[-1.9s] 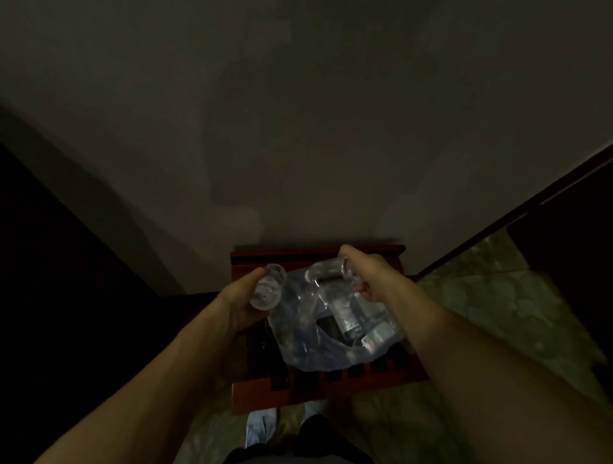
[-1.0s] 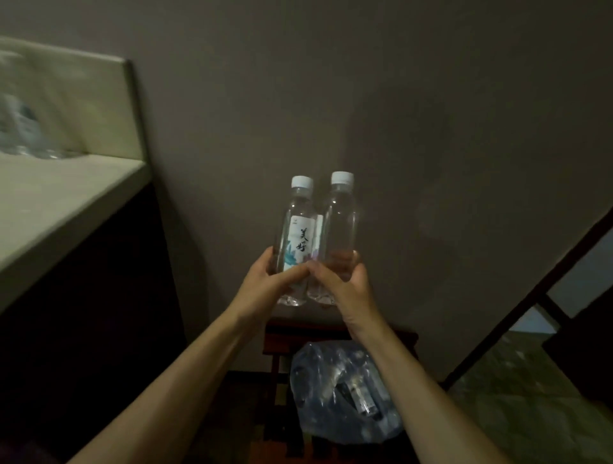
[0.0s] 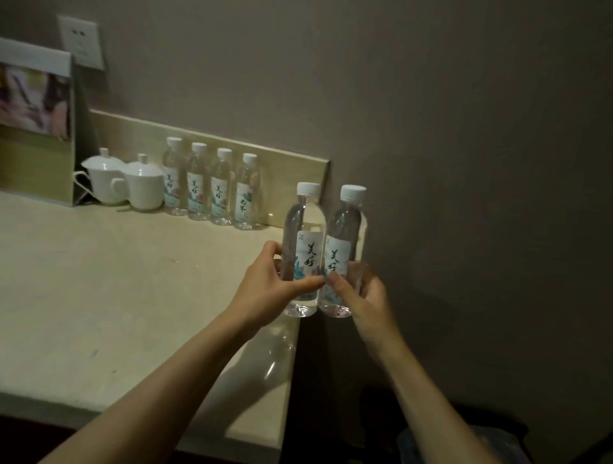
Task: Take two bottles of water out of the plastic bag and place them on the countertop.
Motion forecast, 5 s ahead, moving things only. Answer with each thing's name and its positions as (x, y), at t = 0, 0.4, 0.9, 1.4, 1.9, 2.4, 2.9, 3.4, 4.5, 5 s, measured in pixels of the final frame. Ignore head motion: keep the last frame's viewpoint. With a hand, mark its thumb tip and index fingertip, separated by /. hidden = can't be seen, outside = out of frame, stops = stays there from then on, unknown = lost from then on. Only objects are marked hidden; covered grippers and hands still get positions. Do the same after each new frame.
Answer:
clear water bottle with white cap: (304, 251) (291, 238) (266, 223) (240, 202) (251, 200) (257, 197) (260, 195) (262, 192) stops
clear water bottle with white cap: (344, 252) (325, 246) (295, 232) (266, 211) (275, 208) (283, 202) (285, 201) (286, 197) stops
left hand: (324, 278)/(298, 252) (302, 269)/(286, 245) (277, 253)/(266, 228) (262, 238)/(257, 216) (266, 234)/(250, 220) (269, 227)/(256, 220) (268, 222)/(259, 223) (269, 219)/(260, 225) (265, 218)/(261, 224) (271, 218)/(263, 222)
right hand: (330, 276)/(332, 268) (293, 276)/(319, 256) (275, 262)/(294, 239) (258, 247)/(279, 226) (267, 239)/(297, 235) (275, 231)/(300, 228) (278, 229)/(300, 228) (280, 225)/(298, 225) (281, 220)/(300, 219) (281, 220)/(300, 219)

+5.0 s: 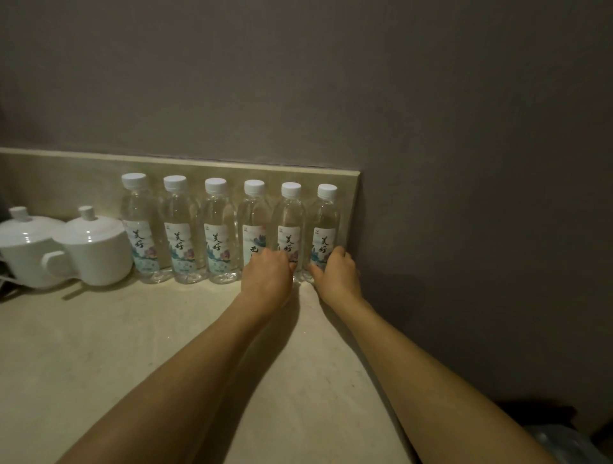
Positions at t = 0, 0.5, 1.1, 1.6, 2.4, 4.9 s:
left hand: (295, 261)/(282, 267) (305, 268)/(286, 271) (580, 319)/(545, 352) outside outside outside
right hand: (309, 262)/(331, 254) (319, 268)/(340, 260) outside outside outside outside

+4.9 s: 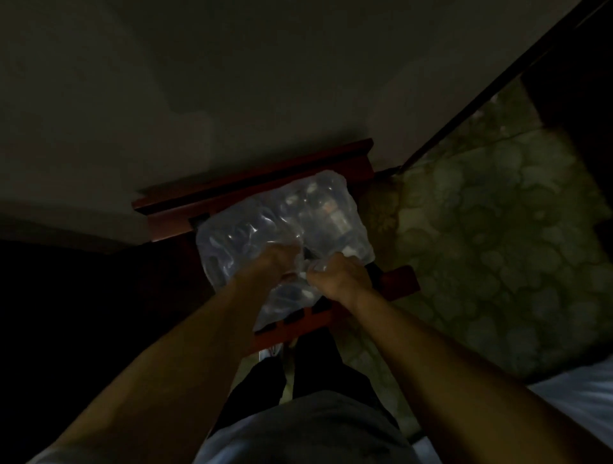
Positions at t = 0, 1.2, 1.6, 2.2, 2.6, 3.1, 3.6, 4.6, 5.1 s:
left hand: (300, 249)/(306, 255) (62, 190)/(145, 221) unknown
right hand: (304, 268)/(321, 273) (216, 162)/(250, 176) unknown

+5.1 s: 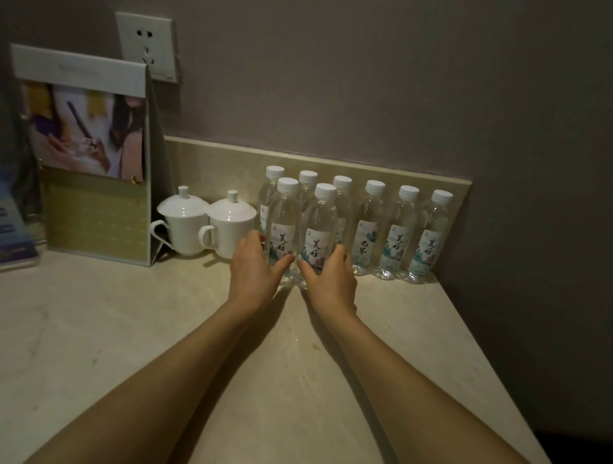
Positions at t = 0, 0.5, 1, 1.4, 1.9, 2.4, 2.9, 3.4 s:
left hand: (292, 254)/(270, 240) (292, 251)/(272, 237) (294, 251)/(273, 235) (292, 250)/(272, 235) (292, 241)/(261, 227) (468, 269)/(469, 275) outside outside
right hand: (299, 257)/(330, 247) (302, 254)/(328, 244) (302, 255)/(331, 246) (301, 253)/(329, 246) (301, 252)/(341, 238) (482, 272)/(497, 261) outside outside

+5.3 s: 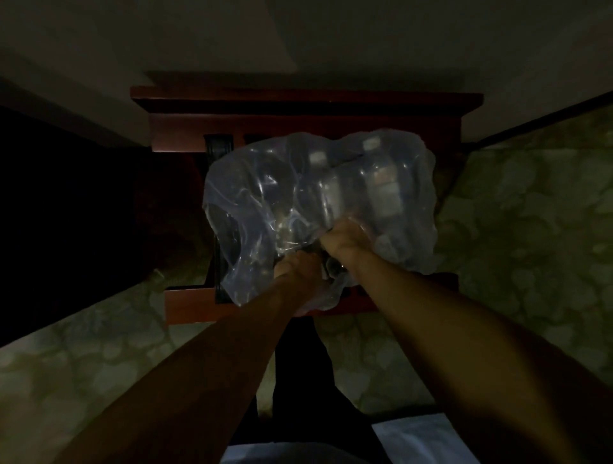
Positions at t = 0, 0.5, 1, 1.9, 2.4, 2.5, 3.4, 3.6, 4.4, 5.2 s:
clear water bottle with white cap: (329, 196) (336, 252) (351, 248) (485, 223) hidden hidden hidden hidden hidden hidden
right hand: (321, 227)/(329, 234) (318, 236)/(326, 254) (334, 233)/(340, 247) (469, 153)/(461, 215) unknown

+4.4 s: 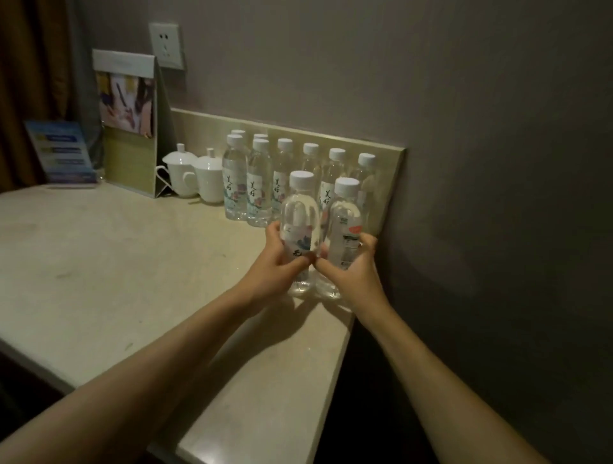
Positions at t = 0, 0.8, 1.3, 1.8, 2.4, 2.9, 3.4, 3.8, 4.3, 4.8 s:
clear water bottle with white cap: (300, 232) (278, 205) (284, 206) (282, 201) (283, 195) (284, 191) stops
clear water bottle with white cap: (340, 239) (308, 217) (313, 215) (313, 208) (313, 203) (313, 198) stops
left hand: (315, 254)/(298, 222) (284, 224)/(273, 196) (284, 230)/(276, 203) (281, 230)/(271, 201) (280, 220)/(269, 209) (280, 215)/(272, 201) (285, 212)/(276, 204) (287, 214)/(279, 212) stops
right hand: (313, 262)/(345, 235) (279, 235)/(310, 210) (284, 236)/(318, 226) (288, 228)/(327, 212) (292, 222)/(320, 214) (296, 216)/(321, 209) stops

